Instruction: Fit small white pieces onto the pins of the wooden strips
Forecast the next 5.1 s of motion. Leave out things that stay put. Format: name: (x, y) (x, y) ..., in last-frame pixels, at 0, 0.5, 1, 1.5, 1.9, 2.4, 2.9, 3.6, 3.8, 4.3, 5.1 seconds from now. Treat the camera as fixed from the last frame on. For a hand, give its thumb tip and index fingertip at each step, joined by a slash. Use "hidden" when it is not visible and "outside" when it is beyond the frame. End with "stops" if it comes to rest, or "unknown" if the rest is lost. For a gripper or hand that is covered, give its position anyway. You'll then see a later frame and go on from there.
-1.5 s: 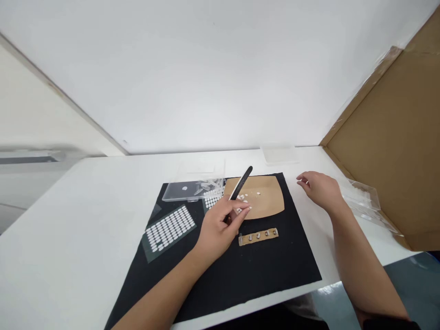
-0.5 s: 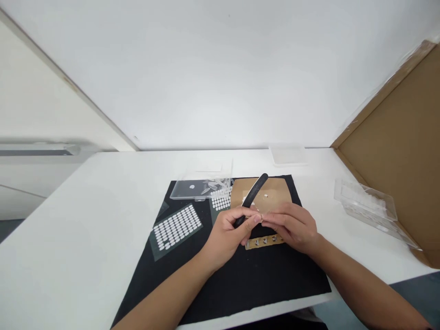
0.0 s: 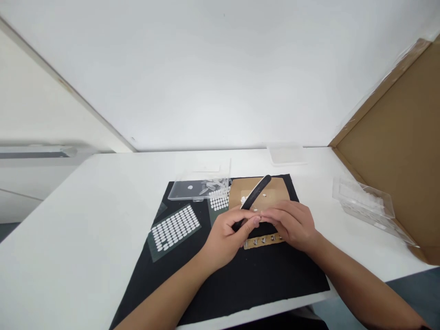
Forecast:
clear artificial nail tip: (261, 214) (266, 202) (263, 198) (261, 197) (262, 197) (263, 195) (259, 202) (261, 193) stops
right hand: (267, 218)/(262, 214) (268, 203)/(266, 204) (267, 200)/(265, 202) (264, 198)/(265, 201) (267, 197)/(268, 204) (266, 195)/(267, 200) (262, 199)/(266, 208) stops

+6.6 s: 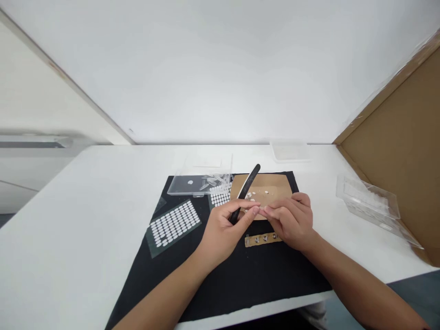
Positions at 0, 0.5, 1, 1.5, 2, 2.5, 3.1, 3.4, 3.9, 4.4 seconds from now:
black nail file: (245, 189) (247, 189) (247, 190) (248, 191) (235, 180) (237, 181) stops
clear artificial nail tip: (261, 208) (262, 211) (261, 210) (262, 211) (258, 237) stops
left hand: (257, 209)/(260, 207) (259, 213)/(261, 209) (261, 214)/(259, 207) (261, 216)/(259, 208) (246, 203)/(248, 199) (247, 203)/(249, 202) stops
right hand: (264, 208)/(271, 218) (261, 214)/(270, 221) (259, 213)/(265, 207) (258, 216)/(262, 212) (254, 259)/(262, 234) (253, 258)/(261, 233) (252, 254)/(261, 233) stops

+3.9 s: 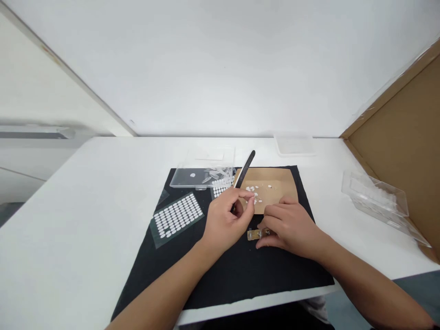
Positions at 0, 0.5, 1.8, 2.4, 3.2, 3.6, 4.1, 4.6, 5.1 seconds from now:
brown paper tray: (267, 190) (267, 190) (267, 190) (267, 190) (266, 192) (260, 198) stops
left hand: (250, 199)/(253, 198) (251, 200)/(255, 198) (248, 196)/(252, 196) (248, 199)/(236, 183) (248, 200)/(236, 184) (247, 200)/(236, 185) (243, 196)/(252, 185) stops
right hand: (254, 248)/(264, 229) (255, 246)/(264, 229) (280, 201)/(284, 204) (314, 194)/(306, 193) (292, 203)/(283, 182) (294, 208)/(285, 206) (326, 186)/(319, 184) (317, 191)/(314, 194) (315, 190)/(309, 189)

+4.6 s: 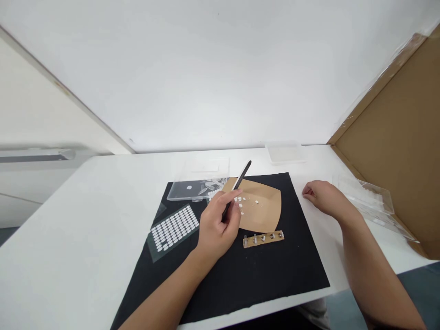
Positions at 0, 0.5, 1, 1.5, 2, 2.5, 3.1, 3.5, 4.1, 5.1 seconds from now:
black nail file: (236, 187) (236, 188) (236, 188) (235, 187) (227, 186) (225, 185) (227, 188) (227, 188) (227, 188) (234, 190)
left hand: (236, 205)/(241, 192) (237, 204)/(242, 193) (237, 204)/(243, 194) (237, 205)/(243, 194) (228, 201)/(226, 186) (227, 200)/(226, 186) (228, 204)/(227, 191) (229, 203)/(228, 191) (230, 203)/(229, 191) (235, 206)/(246, 204)
right hand: (308, 195)/(306, 198) (307, 194)/(302, 194) (307, 195)/(301, 193) (307, 196)/(301, 192) (307, 196)/(302, 195) (307, 196)/(300, 195) (307, 198)/(300, 195) (306, 200)/(300, 195) (306, 201)/(304, 200) (295, 200)/(290, 199)

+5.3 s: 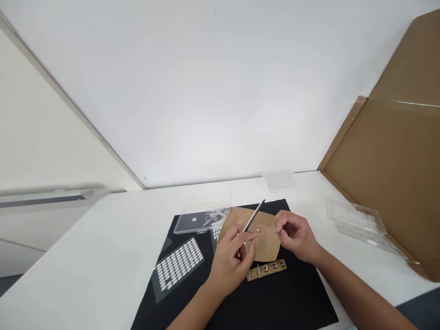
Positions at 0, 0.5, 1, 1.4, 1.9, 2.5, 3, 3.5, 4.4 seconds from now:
black nail file: (248, 224) (251, 227) (246, 222) (240, 217) (235, 216) (237, 217) (241, 218) (242, 220) (253, 225)
clear artificial nail tip: (274, 230) (258, 243) (259, 319) (259, 319) hidden hidden (278, 259) (248, 226) (254, 233)
left hand: (252, 240)/(259, 237) (256, 242)/(258, 246) (252, 238)/(254, 241) (241, 232)/(247, 228) (233, 230)/(234, 220) (235, 231)/(236, 222) (238, 237)/(238, 226) (238, 236)/(251, 230) (250, 239)/(253, 241)
right hand: (279, 232)/(278, 233) (265, 242)/(258, 244) (262, 240)/(256, 241) (268, 228)/(263, 228) outside/(249, 315) outside (285, 258)/(278, 256) (246, 224)/(257, 223) (253, 235)/(264, 232)

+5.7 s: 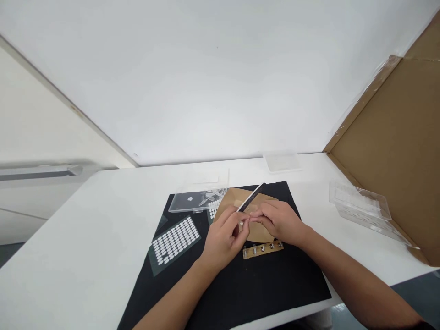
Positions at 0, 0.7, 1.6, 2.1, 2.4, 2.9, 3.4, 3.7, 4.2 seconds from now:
clear artificial nail tip: (250, 216) (260, 203) (259, 199) (256, 201) (253, 210) (250, 213) (248, 214) (250, 213) (251, 212)
left hand: (246, 220)/(250, 220) (246, 223)/(257, 207) (246, 221)/(255, 223) (245, 220)/(249, 233) (246, 221)/(252, 230) (246, 219)/(250, 230) (246, 219)/(251, 229) (246, 220)/(250, 231) (247, 221)/(254, 227)
right hand: (252, 218)/(254, 220) (263, 202)/(268, 211) (261, 201)/(268, 212) (258, 202)/(265, 213) stops

